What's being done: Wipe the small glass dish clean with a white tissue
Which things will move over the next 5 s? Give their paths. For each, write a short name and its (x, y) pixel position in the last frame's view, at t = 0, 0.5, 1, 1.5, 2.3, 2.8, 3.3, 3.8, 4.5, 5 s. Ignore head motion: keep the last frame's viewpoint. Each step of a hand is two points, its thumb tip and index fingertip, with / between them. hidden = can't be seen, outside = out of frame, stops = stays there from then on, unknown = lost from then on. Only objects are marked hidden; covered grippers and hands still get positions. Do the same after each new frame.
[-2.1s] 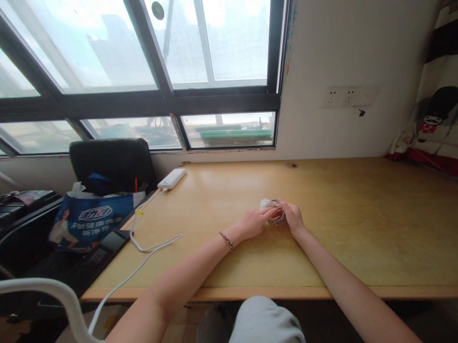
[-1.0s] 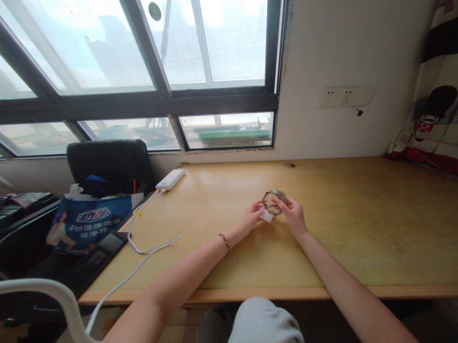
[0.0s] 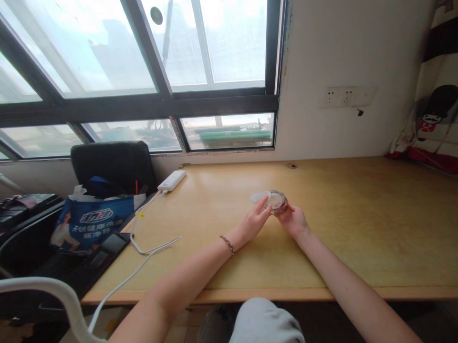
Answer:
small glass dish: (278, 202) (286, 212) (282, 215) (286, 211) (294, 204) (292, 205) (287, 205) (282, 207) (280, 211) (279, 210)
white tissue: (260, 198) (269, 213) (276, 202) (274, 201) (276, 207) (276, 204) (282, 212) (274, 206) (269, 204) (268, 210)
left hand: (268, 215)/(273, 206) (274, 221)/(272, 199) (267, 224)/(279, 203) (273, 225)/(279, 202) (277, 234)/(287, 213) (278, 231)/(286, 212) (282, 235)/(293, 219) (277, 229)/(287, 213) (273, 220)/(282, 205) (268, 214)/(270, 195)
right hand: (285, 201)/(284, 200) (289, 204)/(295, 211) (285, 207)/(291, 212) (290, 204)/(295, 211) (299, 203)/(304, 209) (296, 203)/(301, 209) (293, 203)/(296, 208) (288, 202)/(287, 202) (285, 201)/(285, 208) (287, 200)/(290, 208)

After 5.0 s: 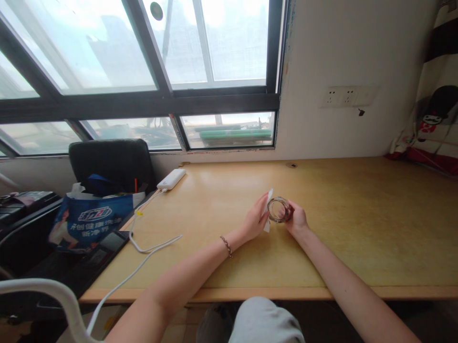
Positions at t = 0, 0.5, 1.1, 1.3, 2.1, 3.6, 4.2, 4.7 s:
white tissue: (268, 210) (271, 205) (277, 200) (270, 210) (274, 201) (276, 209) (278, 210) (272, 205)
left hand: (269, 213)/(270, 195) (271, 220)/(283, 208) (268, 215)/(277, 201) (268, 214)/(275, 200) (262, 221)/(280, 204) (268, 225)/(286, 213) (271, 226)/(289, 217) (267, 223)/(285, 212)
right hand: (287, 200)/(290, 207) (283, 204)/(282, 207) (287, 200)/(288, 205) (291, 201)/(295, 207) (286, 201)/(286, 205) (291, 203)/(291, 203) (287, 201)/(285, 202) (285, 201)/(282, 203)

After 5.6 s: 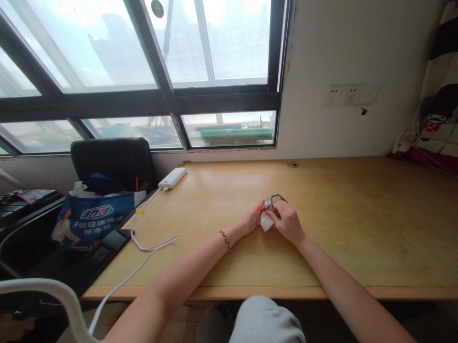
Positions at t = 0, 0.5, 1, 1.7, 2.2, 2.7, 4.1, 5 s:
small glass dish: (276, 204) (269, 201) (271, 201) (323, 177) (331, 178) (334, 180) (338, 180) (338, 180)
white tissue: (266, 220) (257, 216) (258, 215) (269, 211) (268, 212) (268, 210) (274, 205) (272, 204)
left hand: (265, 201)/(275, 210) (261, 200)/(267, 205) (261, 198)/(268, 205) (269, 202)/(274, 205) (268, 202)/(273, 206) (268, 201)/(272, 205) (268, 205)/(273, 207) (269, 209)/(272, 206)
right hand: (269, 212)/(275, 216) (267, 215)/(265, 206) (267, 213)/(266, 209) (321, 184)/(321, 182) (333, 184)/(333, 182) (341, 185)/(335, 182) (288, 194)/(283, 198) (272, 210)/(285, 188)

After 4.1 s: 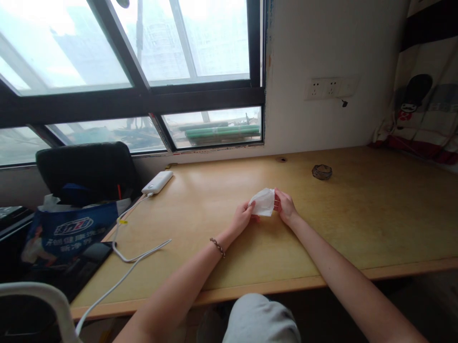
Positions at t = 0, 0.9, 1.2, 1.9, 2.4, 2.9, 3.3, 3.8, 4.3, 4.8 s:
left hand: (256, 203)/(262, 204) (257, 206)/(260, 203) (260, 215)/(263, 210) (255, 205)/(260, 205) (258, 207)/(259, 199) (252, 202)/(254, 197) (252, 203)/(255, 199) (252, 203)/(256, 203) (249, 210)/(253, 207) (253, 211)/(258, 211)
right hand: (275, 190)/(271, 194) (261, 207)/(273, 184) (269, 196)/(274, 186) (270, 196)/(273, 186) (266, 202)/(272, 185) (265, 203)/(274, 186) (266, 200)/(271, 185) (269, 197)/(273, 183) (276, 194)/(275, 185) (274, 194)/(279, 186)

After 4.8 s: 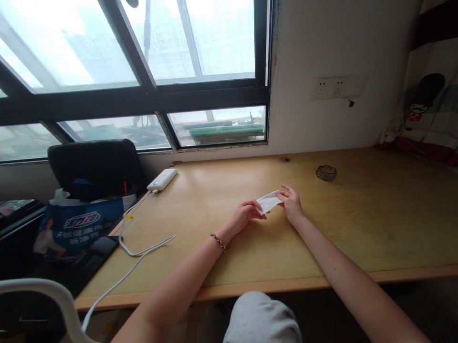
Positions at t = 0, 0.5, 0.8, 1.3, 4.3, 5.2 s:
white tissue: (268, 202) (266, 196) (264, 200) (270, 207) (350, 215) (350, 215)
black smartphone: (103, 248) (103, 248) (103, 248) (103, 248) (56, 264) (75, 274)
left hand: (257, 209)/(261, 210) (251, 197)/(253, 193) (257, 201)/(251, 192) (263, 210)/(265, 202) (72, 280)/(5, 267) (82, 278)/(50, 282)

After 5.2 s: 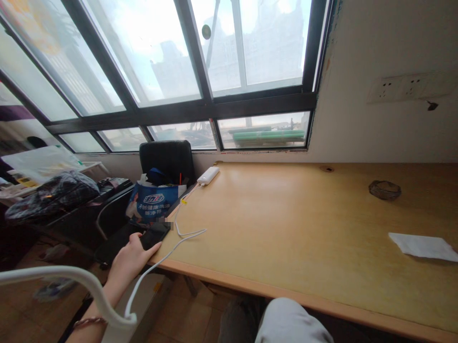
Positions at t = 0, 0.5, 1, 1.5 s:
black smartphone: (152, 235) (159, 231) (169, 223) (169, 223)

